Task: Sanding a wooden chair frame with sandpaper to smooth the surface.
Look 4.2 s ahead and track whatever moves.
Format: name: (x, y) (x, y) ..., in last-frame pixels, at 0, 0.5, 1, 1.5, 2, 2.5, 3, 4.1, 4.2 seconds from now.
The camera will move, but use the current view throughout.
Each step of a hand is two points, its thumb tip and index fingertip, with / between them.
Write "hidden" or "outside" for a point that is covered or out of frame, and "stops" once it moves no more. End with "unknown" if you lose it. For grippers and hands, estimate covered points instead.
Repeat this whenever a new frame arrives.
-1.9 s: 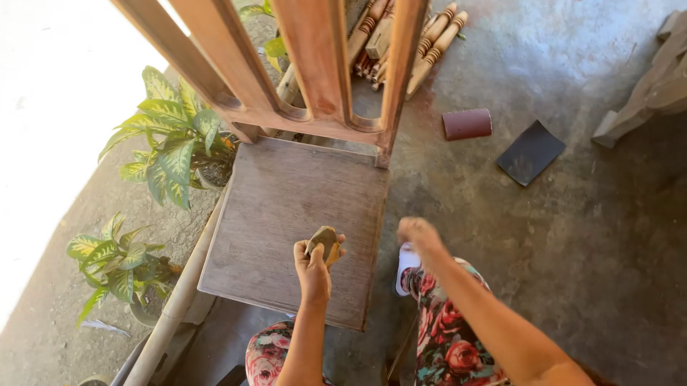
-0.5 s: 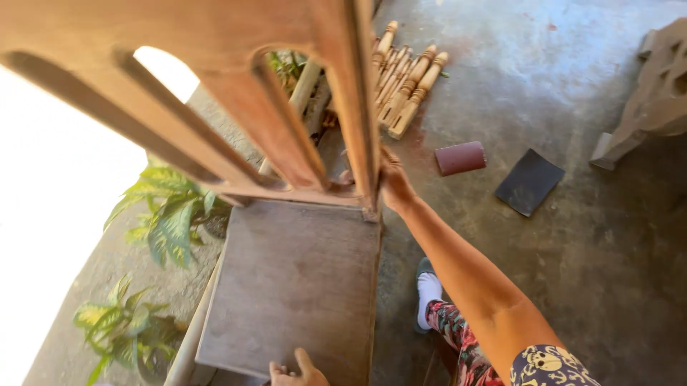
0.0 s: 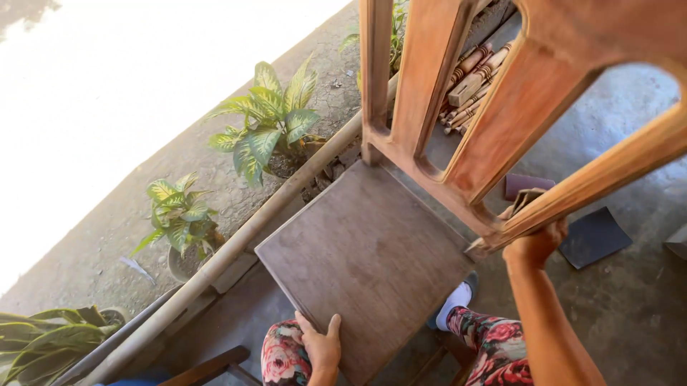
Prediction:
reddish wooden slat-back chair: (397, 225) (352, 193) (329, 161) (332, 161) (351, 188) (353, 192) (347, 197) (360, 204) (363, 207)
folded brown sandpaper: (528, 200) (439, 93) (340, 41) (336, 53) (389, 108) (420, 184) (422, 182) (425, 219) (403, 195)
left hand: (337, 320)/(297, 314) (285, 273)/(266, 266) (259, 227)/(250, 232) (268, 230)/(266, 237) (271, 237)/(273, 239) (274, 249)/(275, 253) (291, 211)/(284, 207) (341, 228)/(318, 210) (343, 233)/(321, 217)
right hand: (545, 206)/(538, 201) (437, 85)/(423, 89) (339, 38)/(333, 43) (329, 45)/(329, 56) (391, 103)/(391, 99) (421, 185)/(420, 181) (422, 188)/(425, 171) (418, 223)/(414, 198) (401, 205)/(400, 182)

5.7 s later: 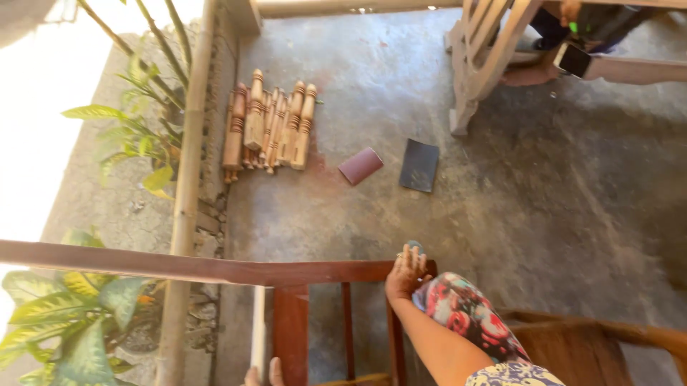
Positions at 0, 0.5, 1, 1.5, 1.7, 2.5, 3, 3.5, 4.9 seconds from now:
reddish wooden slat-back chair: hidden (256, 286) (250, 287) (242, 278) (239, 275) (222, 276) (226, 273) (224, 285) (252, 265)
folded brown sandpaper: (411, 255) (403, 252) (371, 253) (241, 242) (233, 235) (204, 235) (195, 241) (197, 244) (219, 224)
brown wooden stool with scalloped apron: (580, 356) hidden hidden hidden hidden hidden hidden hidden outside
right hand: (398, 260)/(404, 245) (397, 250)/(400, 238) (367, 252)/(363, 245) (250, 254)/(226, 245) (244, 245)/(220, 236) (207, 238)/(187, 229) (196, 246)/(175, 236) (199, 247)/(179, 239) (222, 229)/(209, 221)

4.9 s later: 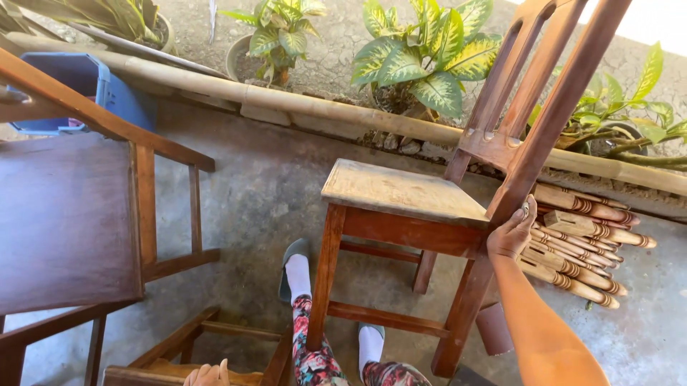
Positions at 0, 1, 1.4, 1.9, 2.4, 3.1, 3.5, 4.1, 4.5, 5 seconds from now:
reddish wooden slat-back chair: (451, 220) (452, 222) (459, 224) (467, 227) (459, 212) (430, 207) (420, 213) (455, 226) (419, 188) (424, 199)
folded brown sandpaper: (526, 209) (534, 207) (535, 212) (533, 213) (479, 223) (463, 223) (454, 235) (451, 260) (455, 279) (492, 233)
brown wooden stool with scalloped apron: (199, 365) (200, 370) (240, 356) outside stops
left hand: (225, 361)/(220, 378) (213, 365)/outside (251, 327)/(246, 325) (446, 256)/(451, 239) (375, 297)/(348, 292) (311, 266)/(291, 248) (306, 257)/(284, 242) (451, 255)/(459, 245) (459, 291)/(463, 276) (494, 247)/(496, 231)
right hand: (520, 212)/(530, 199) (529, 214)/(545, 202) (526, 217)/(550, 200) (522, 220)/(542, 201) (471, 230)/(471, 214) (452, 235)/(459, 214) (443, 243)/(446, 225) (445, 261)/(447, 244) (479, 137)/(489, 136) (498, 129)/(508, 144)

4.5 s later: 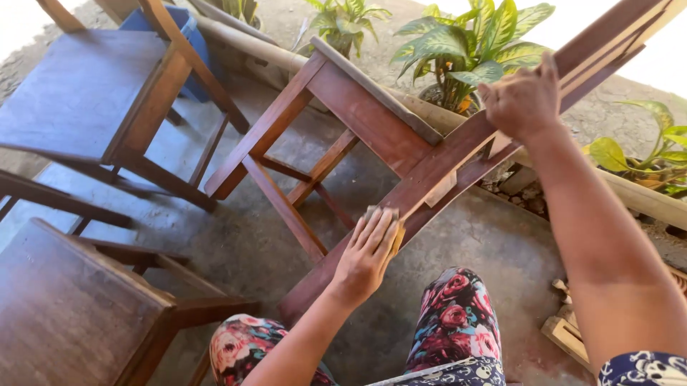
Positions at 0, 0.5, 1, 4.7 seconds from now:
reddish wooden slat-back chair: (403, 145) (402, 155) (403, 161) (401, 140)
folded brown sandpaper: (389, 227) (451, 180) (454, 183) (393, 216)
left hand: (393, 251)/(397, 223) (452, 202)/(455, 176) (454, 206)/(460, 180) (412, 225)/(402, 197)
right hand: (479, 85)/(499, 100) (501, 77)/(518, 105) (506, 74)/(515, 100) (511, 63)/(515, 94)

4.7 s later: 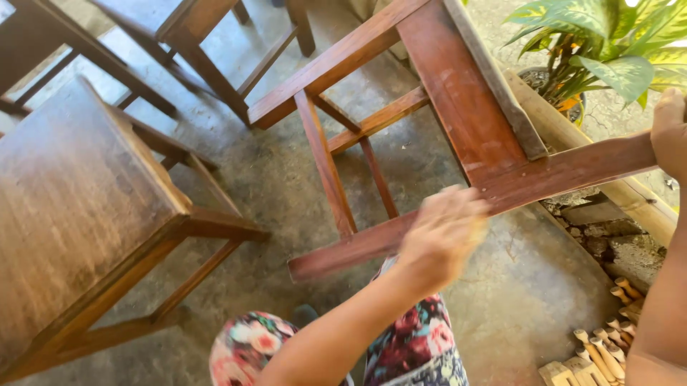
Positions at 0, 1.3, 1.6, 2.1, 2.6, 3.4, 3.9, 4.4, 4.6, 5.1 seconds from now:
reddish wooden slat-back chair: (488, 134) (493, 168) (494, 172) (490, 167) (491, 169) (491, 172) (491, 175) (494, 171) (497, 174) (490, 173)
folded brown sandpaper: (462, 220) (426, 66) (494, 106) (455, 73) (454, 89) (451, 98) (512, 112) (515, 98) (522, 123) (536, 159)
left hand: (479, 238)/(483, 204) (444, 87)/(452, 62) (506, 133)/(528, 110) (448, 62)/(463, 65) (455, 81)/(463, 81) (446, 100)/(460, 89) (499, 138)/(526, 117) (516, 125)/(544, 106) (515, 146)/(548, 129) (517, 166)/(555, 145)
right hand: (678, 92)/(663, 132) (660, 123)/outside (652, 148)/outside (648, 151)/outside (657, 151)/outside (661, 158)/outside (658, 156)/outside (668, 151)/outside (670, 153)/outside (663, 154)/outside

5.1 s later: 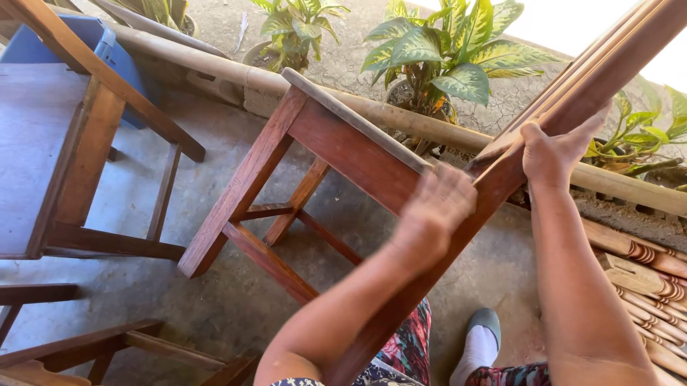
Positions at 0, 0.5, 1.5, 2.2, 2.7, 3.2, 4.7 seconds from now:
reddish wooden slat-back chair: (419, 198) (425, 199) (430, 197) stops
folded brown sandpaper: (451, 188) (377, 146) (310, 132) (344, 158) (388, 174) (383, 167) (324, 120)
left hand: (440, 199)/(459, 170) (375, 155)/(389, 123) (287, 121)/(303, 113) (345, 179)/(359, 166) (396, 189)/(401, 187) (393, 182)/(401, 177) (334, 126)/(342, 122)
right hand: (533, 128)/(611, 98) (535, 126)/(614, 101) (545, 126)/(623, 101) (543, 128)/(623, 104) (542, 130)/(621, 107) (542, 129)/(621, 105) (542, 128)/(616, 104)

